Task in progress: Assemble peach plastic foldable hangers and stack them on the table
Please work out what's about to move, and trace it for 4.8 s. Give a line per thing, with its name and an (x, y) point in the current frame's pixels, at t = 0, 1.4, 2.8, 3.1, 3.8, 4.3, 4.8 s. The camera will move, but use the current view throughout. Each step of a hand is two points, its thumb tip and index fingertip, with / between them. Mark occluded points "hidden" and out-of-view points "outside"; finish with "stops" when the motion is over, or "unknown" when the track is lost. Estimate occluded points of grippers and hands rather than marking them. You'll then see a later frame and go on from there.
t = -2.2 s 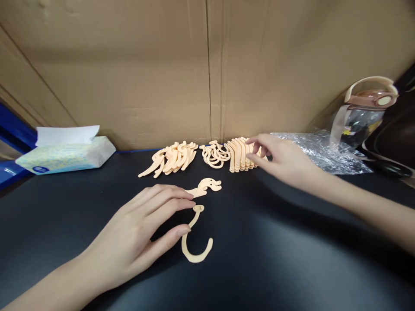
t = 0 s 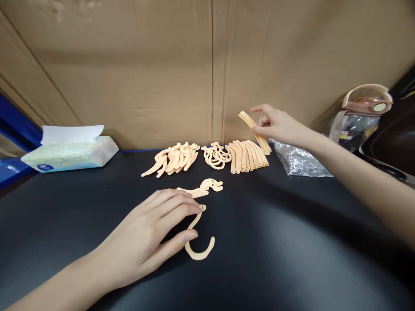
peach plastic hanger hook: (187, 241) (187, 241) (187, 241) (187, 241) (188, 247) (182, 253) (188, 262)
peach plastic hanger arm: (254, 135) (247, 201) stops
peach plastic hanger arm: (258, 131) (247, 195) (250, 197) stops
left hand: (196, 231)/(204, 214) (197, 228)/(205, 217) (195, 229)/(203, 229) (192, 224)/(170, 242) (192, 233)/(189, 232) (183, 234)/(183, 240) (197, 247)/(187, 269)
right hand: (253, 130)/(250, 113) (245, 203)/(240, 197) (237, 256)/(221, 233) (239, 251)/(223, 234) (239, 251)/(223, 233) (238, 249)/(223, 233) (240, 250)/(213, 246)

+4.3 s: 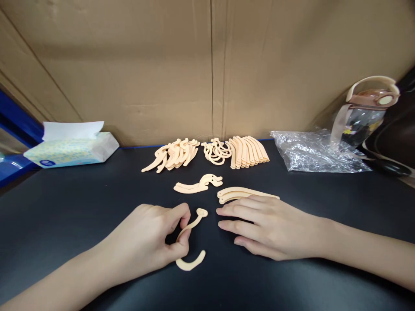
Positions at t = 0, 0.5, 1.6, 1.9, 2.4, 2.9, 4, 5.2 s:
peach plastic hanger hook: (180, 244) (184, 252) (251, 166) (249, 159) (251, 153) (255, 159) (252, 163) (253, 164)
peach plastic hanger arm: (244, 195) (244, 195) (244, 195) (244, 195) (244, 195) (258, 197) (193, 256) (191, 258)
left hand: (181, 227)/(181, 233) (194, 238)/(184, 259) (195, 217)/(191, 227) (191, 215)/(188, 225) (212, 220)/(220, 219) (235, 232)/(237, 202) (209, 205)/(209, 216) (202, 205)/(203, 219)
right hand: (235, 241)/(220, 226) (237, 241)/(209, 238) (243, 204)/(242, 207) (257, 168)/(249, 181) (252, 177)/(247, 164) (252, 175)/(247, 168) (249, 179)/(246, 176) (247, 182)/(246, 175)

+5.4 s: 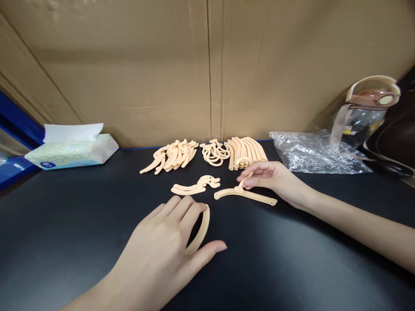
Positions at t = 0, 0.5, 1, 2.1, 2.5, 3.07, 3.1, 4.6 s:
peach plastic hanger hook: (248, 165) (247, 166) (250, 170) (248, 179) (251, 178) (250, 176) (250, 176) (205, 159)
peach plastic hanger arm: (193, 246) (210, 216) (205, 212) (214, 218) (211, 218) (214, 218) (214, 218) (197, 219)
left hand: (223, 233)/(205, 219) (206, 218)/(220, 202) (206, 215)/(217, 208) (199, 221)/(233, 213) (198, 221)/(230, 212) (209, 223)/(228, 207) (210, 223)/(228, 206) (216, 212)/(208, 181)
right hand: (243, 182)/(242, 177) (242, 185)/(241, 182) (243, 191)/(246, 189) (243, 205)/(238, 202) (243, 203)/(242, 205) (238, 199)/(240, 202) (238, 198)/(239, 202) (238, 200)/(235, 187)

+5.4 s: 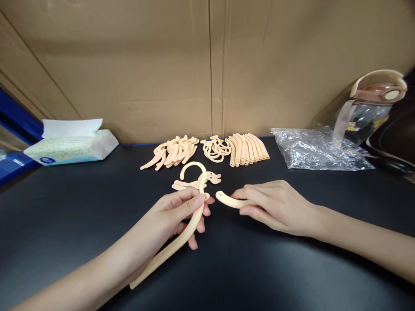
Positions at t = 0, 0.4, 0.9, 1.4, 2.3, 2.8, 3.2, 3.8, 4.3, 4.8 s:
peach plastic hanger hook: (203, 169) (208, 171) (217, 178) (219, 181) (217, 180) (217, 183) (218, 185) (217, 184) (215, 184) (227, 188)
peach plastic hanger arm: (173, 247) (174, 248) (179, 246) (176, 253) (178, 250) (176, 255) (182, 251) (194, 228) (194, 227) (169, 229)
peach plastic hanger arm: (244, 203) (243, 207) (239, 210) (237, 214) (237, 217) (236, 217) (237, 224) (238, 222) (240, 211) (244, 192)
left hand: (214, 196)/(213, 208) (216, 201)/(219, 199) (219, 204)/(226, 205) (222, 213)/(226, 208) (221, 203)/(228, 210) (220, 215)/(225, 214) (220, 216)/(225, 221) (227, 222)/(226, 234) (223, 216)/(220, 210) (216, 222)/(197, 241)
right hand: (240, 207)/(235, 203) (240, 213)/(236, 209) (236, 213)/(232, 203) (235, 216)/(232, 206) (235, 221)/(232, 210) (235, 219)/(232, 209) (236, 226)/(234, 216) (237, 229)/(233, 215) (239, 211)/(233, 207) (240, 205)/(232, 203)

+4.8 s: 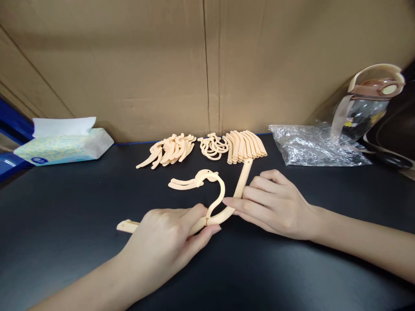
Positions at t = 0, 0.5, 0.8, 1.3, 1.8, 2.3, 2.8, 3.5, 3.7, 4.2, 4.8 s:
peach plastic hanger hook: (222, 186) (226, 190) (224, 187) (231, 171) (233, 181) (235, 184) (237, 184) (236, 187) (236, 187) (235, 184) (233, 181)
peach plastic hanger arm: (162, 229) (166, 229) (167, 230) (217, 226) (235, 211) (236, 209) (238, 206) (239, 207) (239, 207) (239, 206) (236, 203)
peach plastic hanger arm: (239, 190) (233, 192) (229, 192) (230, 170) (233, 178) (235, 183) (238, 182) (237, 183) (237, 183) (232, 185) (232, 177)
left hand: (211, 221)/(191, 240) (217, 230)/(196, 247) (219, 236)/(200, 246) (213, 232)/(218, 226) (207, 217)/(213, 214) (205, 212)/(214, 207) (198, 199)/(203, 193) (200, 199)/(203, 183) (196, 194)/(197, 184) (190, 191)/(195, 185) (179, 192)/(198, 180)
right hand: (235, 203)/(227, 201) (237, 213)/(218, 211) (237, 219)/(216, 212) (240, 184)/(243, 188) (246, 181)/(238, 180) (249, 185)/(242, 185) (250, 184)/(240, 183) (237, 188)/(235, 185) (237, 188)/(235, 184) (234, 209)/(230, 200) (234, 207)/(233, 204)

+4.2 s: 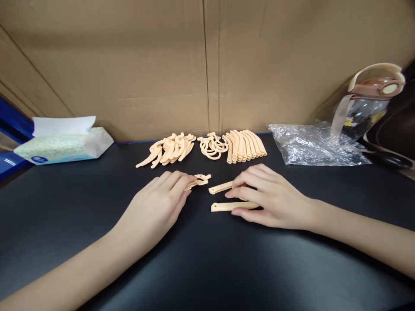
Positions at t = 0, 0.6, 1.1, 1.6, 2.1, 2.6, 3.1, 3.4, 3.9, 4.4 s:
peach plastic hanger hook: (234, 184) (233, 180) (234, 178) (232, 183) (264, 152) (248, 165) (235, 174) (239, 174) (237, 173) (234, 178)
peach plastic hanger arm: (238, 206) (235, 203) (235, 201) (235, 202) (239, 196) (238, 200) (240, 214) stops
peach plastic hanger arm: (231, 185) (231, 176) (233, 173) (234, 181) (268, 144) (251, 158) (239, 168) (243, 168) (241, 167) (239, 174)
small curved peach hanger extension: (191, 185) (192, 187) (194, 198) (198, 215) (196, 213) (194, 216) (201, 221) (202, 224) (204, 223) (206, 224)
small curved peach hanger extension: (192, 179) (190, 180) (187, 186) stops
left hand: (189, 190)/(195, 184) (178, 192)/(197, 180) (199, 200)/(202, 181) (203, 218)/(212, 198) (200, 215)/(209, 200) (198, 212)/(203, 211) (199, 223)/(198, 234) (214, 225)/(201, 232) (218, 220)/(201, 233) (217, 221)/(199, 236)
right hand: (233, 208)/(229, 199) (233, 206)/(232, 204) (234, 202)/(233, 200) (238, 205)/(233, 205) (240, 198)/(233, 201) (234, 205)/(233, 205) (229, 221)/(232, 220) (229, 223)/(232, 223) (229, 222)/(237, 222) (229, 224)/(237, 225)

